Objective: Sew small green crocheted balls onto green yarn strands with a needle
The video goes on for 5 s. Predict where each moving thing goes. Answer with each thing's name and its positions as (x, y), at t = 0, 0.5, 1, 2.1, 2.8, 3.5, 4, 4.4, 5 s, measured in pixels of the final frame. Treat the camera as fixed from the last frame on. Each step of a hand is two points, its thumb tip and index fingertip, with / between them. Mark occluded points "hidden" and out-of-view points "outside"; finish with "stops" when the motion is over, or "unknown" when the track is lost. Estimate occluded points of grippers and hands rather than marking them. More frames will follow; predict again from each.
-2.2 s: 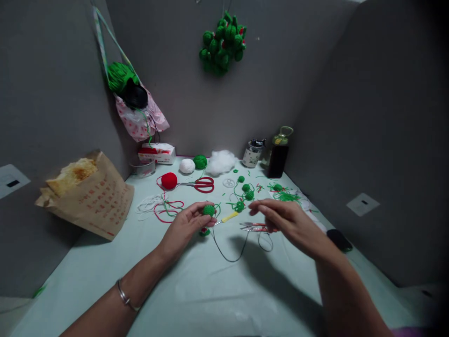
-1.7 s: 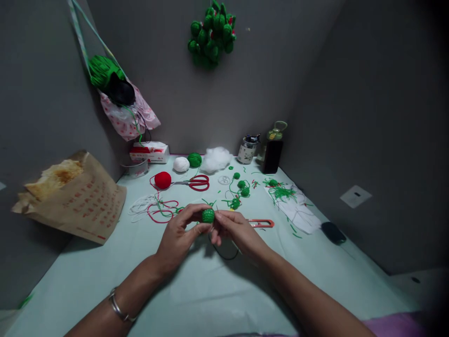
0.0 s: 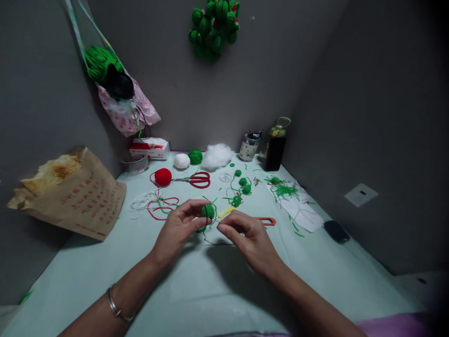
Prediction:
green crocheted ball: (208, 212) (208, 212) (213, 218) (210, 215) (212, 222) (200, 211) (199, 209) (200, 211) (205, 215)
needle with dark thread: (216, 224) (216, 223) (217, 225) (216, 221) (253, 191) (218, 207) (219, 204) (211, 218) (282, 187)
left hand: (211, 218)/(210, 204) (212, 219)/(211, 205) (215, 222)/(214, 214) (215, 222)/(212, 210) (215, 230)/(220, 217) (205, 219)/(210, 206) (204, 216)/(207, 204) (205, 218)/(209, 206) (208, 222)/(212, 210)
right hand: (219, 224)/(220, 235) (218, 225)/(221, 237) (217, 226)/(222, 236) (218, 220)/(218, 227) (248, 191)/(249, 197) (219, 203)/(222, 207) (222, 202)/(222, 204) (214, 216)/(215, 228) (293, 180)/(284, 188)

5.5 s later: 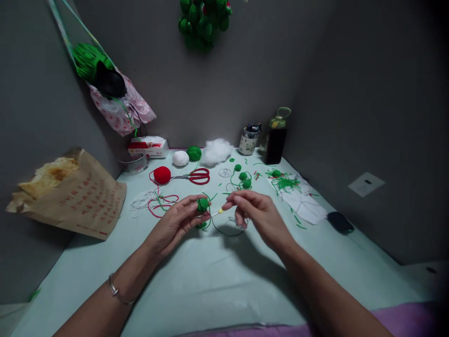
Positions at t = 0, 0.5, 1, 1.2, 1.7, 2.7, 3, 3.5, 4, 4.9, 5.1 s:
green crocheted ball: (203, 204) (201, 207) (198, 204) (201, 206) (210, 218) (208, 215) (211, 221) (208, 213) (209, 212) (205, 208) (206, 208)
needle with dark thread: (226, 201) (210, 214) (230, 194) (230, 194) (221, 210) (216, 215) (219, 220) (219, 214) (235, 197) (215, 215) (214, 216)
left hand: (200, 202)/(206, 199) (205, 211)/(203, 201) (194, 202)/(204, 200) (198, 204)/(206, 201) (213, 222)/(211, 205) (216, 220)/(207, 210) (219, 226)/(211, 218) (213, 215)/(210, 206) (211, 214)/(213, 205) (207, 210)/(208, 200) (208, 211)/(207, 200)
right hand: (233, 196)/(229, 201) (212, 212)/(210, 224) (242, 193)/(231, 197) (239, 193)/(231, 199) (224, 203)/(223, 210) (219, 217)/(216, 221) (222, 222)/(222, 228) (220, 213)/(219, 219) (237, 194)/(236, 201) (217, 217)/(216, 223) (216, 218)/(215, 225)

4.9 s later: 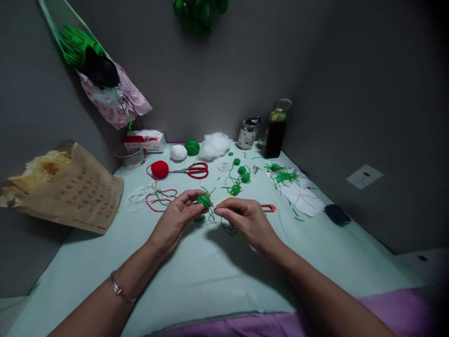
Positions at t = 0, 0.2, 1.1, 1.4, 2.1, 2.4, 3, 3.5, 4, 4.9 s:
green crocheted ball: (203, 201) (205, 202) (203, 202) (207, 207) (196, 206) (199, 205) (201, 211) (199, 205) (204, 207) (208, 212)
needle with dark thread: (213, 209) (213, 210) (213, 208) (214, 208) hidden hidden (285, 163) (273, 159) (225, 205) (217, 212)
left hand: (206, 204)/(206, 194) (207, 204)/(205, 194) (206, 203)/(203, 195) (211, 211)/(210, 202) (200, 206)/(206, 198) (202, 204)/(209, 198) (205, 212)/(212, 205) (202, 198)/(210, 194) (208, 212)/(208, 195) (213, 220)/(211, 196)
right hand: (215, 210)/(214, 216) (215, 211)/(214, 219) (214, 209)/(211, 214) (215, 207)/(216, 208) (371, 113)/(341, 136) (239, 180)/(229, 181) (289, 157)/(292, 164) (284, 166)/(274, 162) (232, 203)/(228, 209) (221, 211)/(220, 217)

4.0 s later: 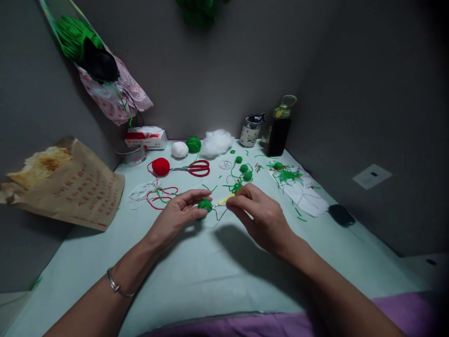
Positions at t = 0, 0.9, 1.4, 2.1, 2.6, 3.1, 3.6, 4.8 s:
needle with dark thread: (226, 204) (218, 211) (217, 208) hidden hidden hidden (226, 190) (222, 208)
left hand: (209, 211)/(209, 193) (214, 219)/(212, 195) (213, 216)/(209, 193) (214, 216)/(210, 199) (210, 215)/(208, 198) (213, 213)/(208, 197) stops
right hand: (234, 202)/(229, 208) (222, 210)/(221, 216) (226, 210)/(217, 212) (216, 212)/(211, 214) unknown

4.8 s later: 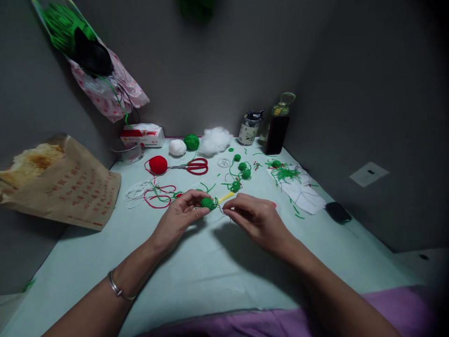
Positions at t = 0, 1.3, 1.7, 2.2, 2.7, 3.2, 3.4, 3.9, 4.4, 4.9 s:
green crocheted ball: (207, 203) (206, 208) (208, 209) (216, 217) (202, 213) (207, 215) (205, 215) (211, 220) (207, 211) (205, 211)
needle with dark thread: (221, 207) (215, 210) (216, 209) (221, 209) (339, 159) (232, 207) (259, 183) (265, 178) (225, 200) (227, 199)
left hand: (211, 209)/(210, 198) (213, 216)/(210, 203) (215, 216)/(214, 205) (221, 226)/(216, 217) (204, 205)/(211, 208) (208, 207)/(214, 212) (208, 208)/(212, 211) (214, 212)/(217, 216) (210, 202)/(208, 205) (209, 201)/(203, 204)
right hand: (225, 211)/(223, 214) (213, 212)/(216, 218) (216, 211)/(217, 209) (223, 198)/(224, 204) (341, 131)/(359, 145) (234, 203)/(231, 216) (266, 176)/(273, 186) (276, 167)/(280, 175) (225, 199)/(224, 211) (207, 246)/(208, 253)

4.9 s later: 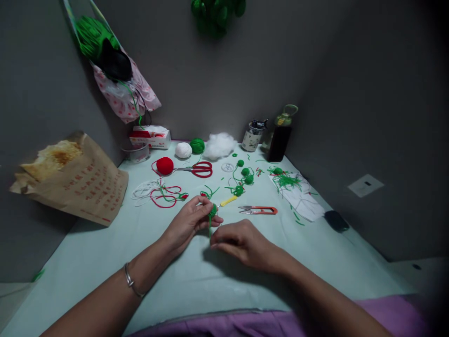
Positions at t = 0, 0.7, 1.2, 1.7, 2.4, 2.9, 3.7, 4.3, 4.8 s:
green crocheted ball: (212, 212) (216, 216) (223, 228) (203, 198) (216, 215) (217, 214) (219, 220) (219, 219) (225, 244)
needle with dark thread: (234, 201) (236, 200) (240, 198) (251, 264) (251, 264) (251, 264) (251, 264) (251, 264) (241, 230)
orange thread snips: (260, 211) hidden hidden (262, 210) (270, 192) (233, 212) (231, 215) (280, 208) (290, 212)
left hand: (216, 202)/(210, 206) (220, 207)/(225, 212) (227, 216)/(233, 227) (201, 191)/(209, 189) (219, 218)/(224, 199) (218, 219)/(224, 198) (222, 222)/(228, 200) (222, 221)/(228, 199) (214, 209)/(218, 204)
right hand: (214, 245)/(213, 252) (243, 199)/(247, 218) (246, 190)/(249, 206) (278, 208)/(267, 209) (273, 200)/(268, 200) (233, 211)/(234, 221) (230, 216)/(236, 229) (270, 225)/(264, 225) (252, 246)/(251, 254)

